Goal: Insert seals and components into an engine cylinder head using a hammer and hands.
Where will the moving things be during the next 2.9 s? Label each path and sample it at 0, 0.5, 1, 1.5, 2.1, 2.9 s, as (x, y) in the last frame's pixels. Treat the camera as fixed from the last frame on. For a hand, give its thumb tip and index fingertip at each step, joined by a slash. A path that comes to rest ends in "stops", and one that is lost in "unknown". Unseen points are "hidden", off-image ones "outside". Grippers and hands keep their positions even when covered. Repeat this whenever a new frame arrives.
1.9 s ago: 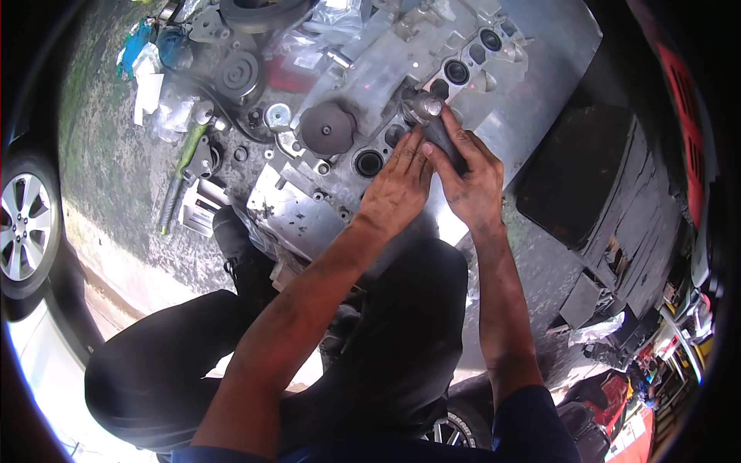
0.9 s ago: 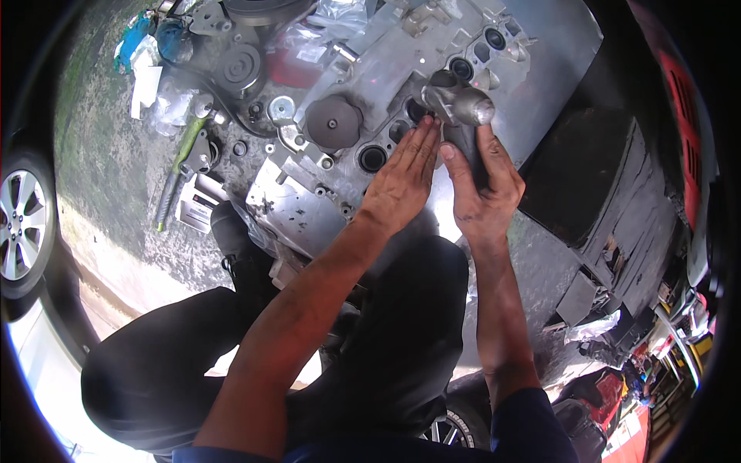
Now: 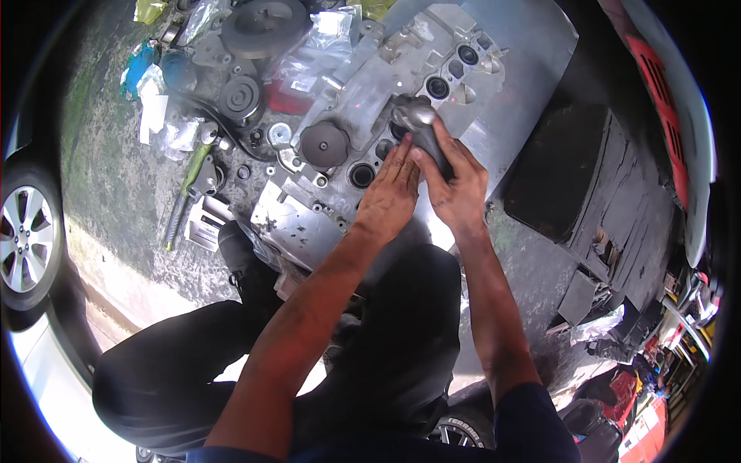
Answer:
ball-peen hammer with black handle: (423, 131) (476, 202) (468, 189) (471, 183) (475, 184) (443, 163)
left hand: (409, 184)/(415, 155) (399, 158)/(407, 135) (373, 255)/(393, 238) (201, 204)/(208, 193) (220, 220)/(227, 212) (116, 130)/(132, 96)
right hand: (415, 155)/(429, 115) (469, 214)/(486, 198) (463, 203)/(477, 186) (463, 196)/(473, 181) (466, 196)/(482, 178) (440, 167)/(442, 164)

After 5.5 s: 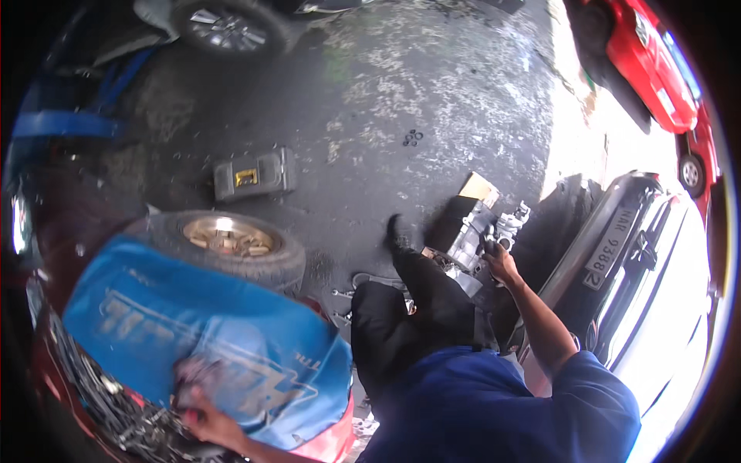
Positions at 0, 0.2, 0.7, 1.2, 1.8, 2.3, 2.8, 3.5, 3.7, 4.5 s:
ball-peen hammer with black handle: (491, 244) (496, 213) (432, 194) (426, 194) (429, 199) (445, 247) (483, 374) (476, 442) outside outside
red and black rag: (197, 382) (275, 217) (396, 144) (412, 134) (404, 159) (430, 180) (476, 354) (488, 436) (493, 457) outside
black seal ring: hidden hidden hidden hidden (414, 145) (458, 178) (496, 362) (502, 448) hidden hidden
left hand: (201, 389)/(193, 394) (271, 218)/(261, 216) (398, 137)/(391, 142) (418, 137)/(409, 128) (418, 146)/(411, 143) (462, 184)/(450, 177) (492, 368)/(497, 361) (497, 450)/(501, 448) (497, 456)/(496, 459) outside
right hand: (485, 254)/(493, 245) (485, 230)/(490, 223) (420, 208)/(427, 212) (419, 201)/(423, 206) (417, 193)/(419, 205) (434, 231)/(443, 254) (481, 358)/(484, 349) (475, 432)/(475, 429) (486, 456)/(480, 454) outside

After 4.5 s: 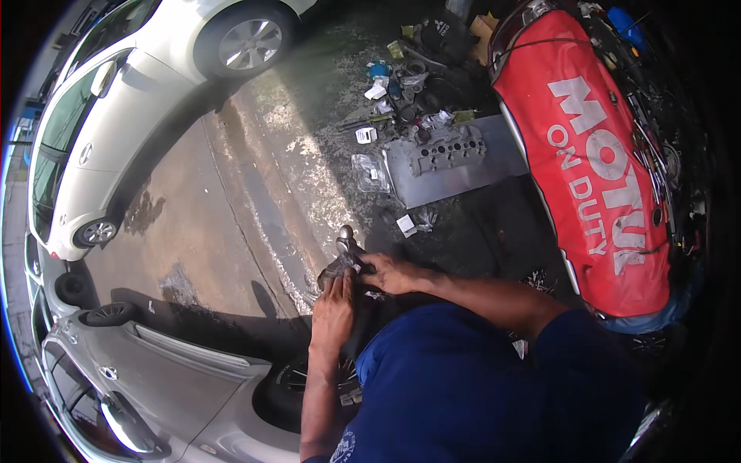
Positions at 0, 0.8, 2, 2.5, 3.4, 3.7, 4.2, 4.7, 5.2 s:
ball-peen hammer with black handle: (351, 251) (391, 164) (418, 182) stops
red and black rag: (339, 275) (361, 166) (395, 174) (408, 178) (393, 182) (400, 183) (406, 180) (403, 174) (400, 175)
black seal ring: hidden (364, 146) (388, 173) (395, 170) hidden hidden hidden hidden hidden
left hand: (349, 299)/(346, 265) (364, 160)/(375, 139) (389, 175)/(392, 173) (393, 175)/(398, 167) (397, 179)/(395, 176) (402, 178)/(394, 181) (403, 183)/(408, 175) (399, 178)/(407, 167) (399, 175)/(404, 164)
right hand: (358, 279)/(357, 267) (378, 170)/(378, 171) (393, 179)/(402, 173) (414, 179)/(411, 176) (407, 176)/(405, 175) (409, 177)/(405, 175) (413, 177)/(412, 174) (415, 172)/(412, 170) (405, 172)/(405, 167)

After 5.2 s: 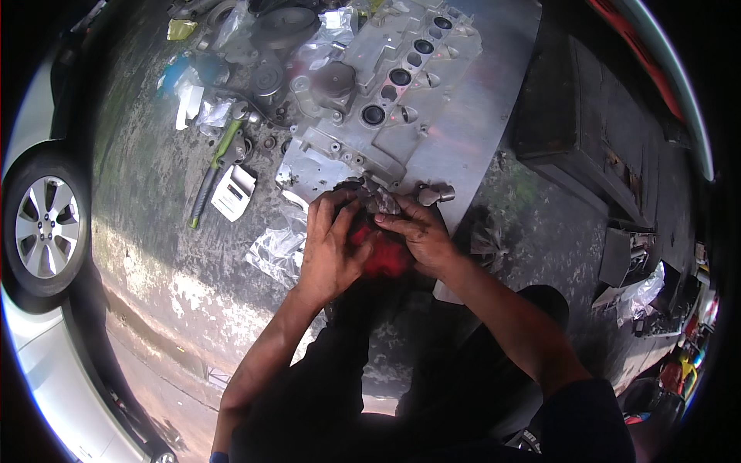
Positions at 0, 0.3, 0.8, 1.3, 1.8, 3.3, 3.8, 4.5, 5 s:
red and black rag: (377, 234) (388, 249) (384, 248) (378, 236) (396, 227) (446, 187) (442, 199) (470, 177) (379, 205)
black seal ring: hidden hidden (368, 221) (367, 216) (367, 211) (269, 194) (331, 197) (301, 184) (318, 176)
left hand: (374, 235)/(360, 200) (385, 246)/(367, 214) (382, 239)/(363, 207) (372, 227)/(354, 199) (378, 230)/(360, 195) (292, 202)/(263, 175) (327, 196)/(318, 170) (290, 185)/(298, 179) (356, 204)/(370, 201)
right hand: (381, 214)/(369, 198) (386, 224)/(383, 218) (388, 223)/(383, 212) (383, 214)/(370, 210) (413, 208)/(407, 184) (463, 150)/(450, 154) (450, 163)/(445, 171) (482, 142)/(483, 146) (374, 210)/(371, 181)

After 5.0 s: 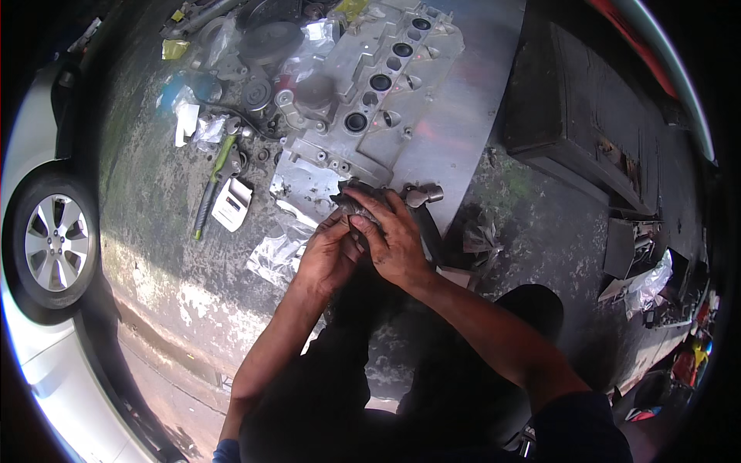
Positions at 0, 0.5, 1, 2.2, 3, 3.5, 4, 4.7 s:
red and black rag: (362, 208) (491, 122) (486, 118) (350, 198) (325, 216) (333, 197) (355, 256) (403, 257)
black seal ring: (307, 184) (324, 174) (353, 128) (357, 130) (331, 184) (318, 216) (278, 206) (347, 137)
left hand: (342, 209)/(356, 205) (325, 167)/(321, 156) (366, 150)/(347, 126) (314, 221)/(364, 213) (304, 197)/(339, 191) (303, 211)/(319, 203) (257, 201)/(280, 186) (356, 149)/(341, 123)
right hand: (358, 214)/(354, 186) (483, 143)/(506, 123) (415, 222)/(431, 211) (352, 190)/(357, 171) (331, 233)/(324, 218) (341, 193)/(339, 172) (362, 266)/(358, 250) (422, 231)/(439, 214)

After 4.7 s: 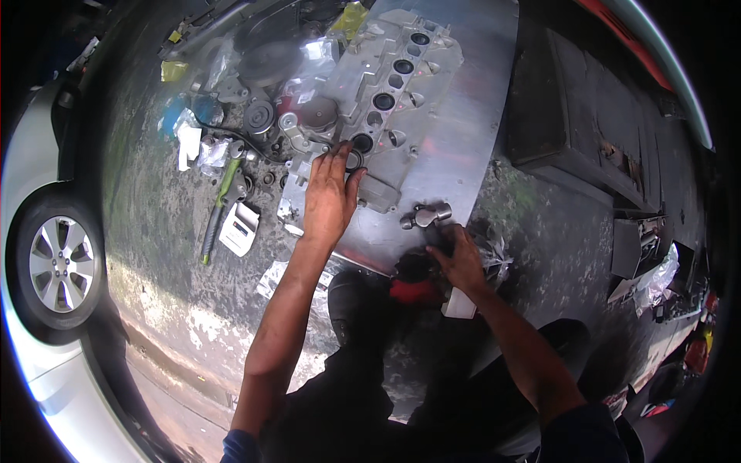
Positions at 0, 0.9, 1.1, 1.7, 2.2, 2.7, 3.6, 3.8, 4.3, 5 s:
ball-peen hammer with black handle: (433, 231) (425, 231) (425, 232) (426, 231) (423, 231) (425, 232) (442, 220) (443, 195) (383, 143) (393, 145)
black seal ring: (351, 159) (355, 142) (355, 142) (355, 142) (353, 142) (354, 142) (362, 142) (361, 142) (365, 144) (367, 143)
left hand: (361, 171)/(344, 145) (365, 157)/(339, 134) (365, 157)/(341, 138) (364, 157)/(343, 139) (363, 157)/(342, 140) (364, 156)/(340, 140) stops
right hand: (430, 248)/(446, 230) (422, 254)/(441, 223) (422, 254)/(441, 222) (421, 252)/(443, 219) (420, 252)/(441, 220) (420, 253)/(441, 220) (441, 240)/(449, 222) (435, 216)/(443, 202) (376, 159)/(389, 151) (377, 154)/(391, 140)

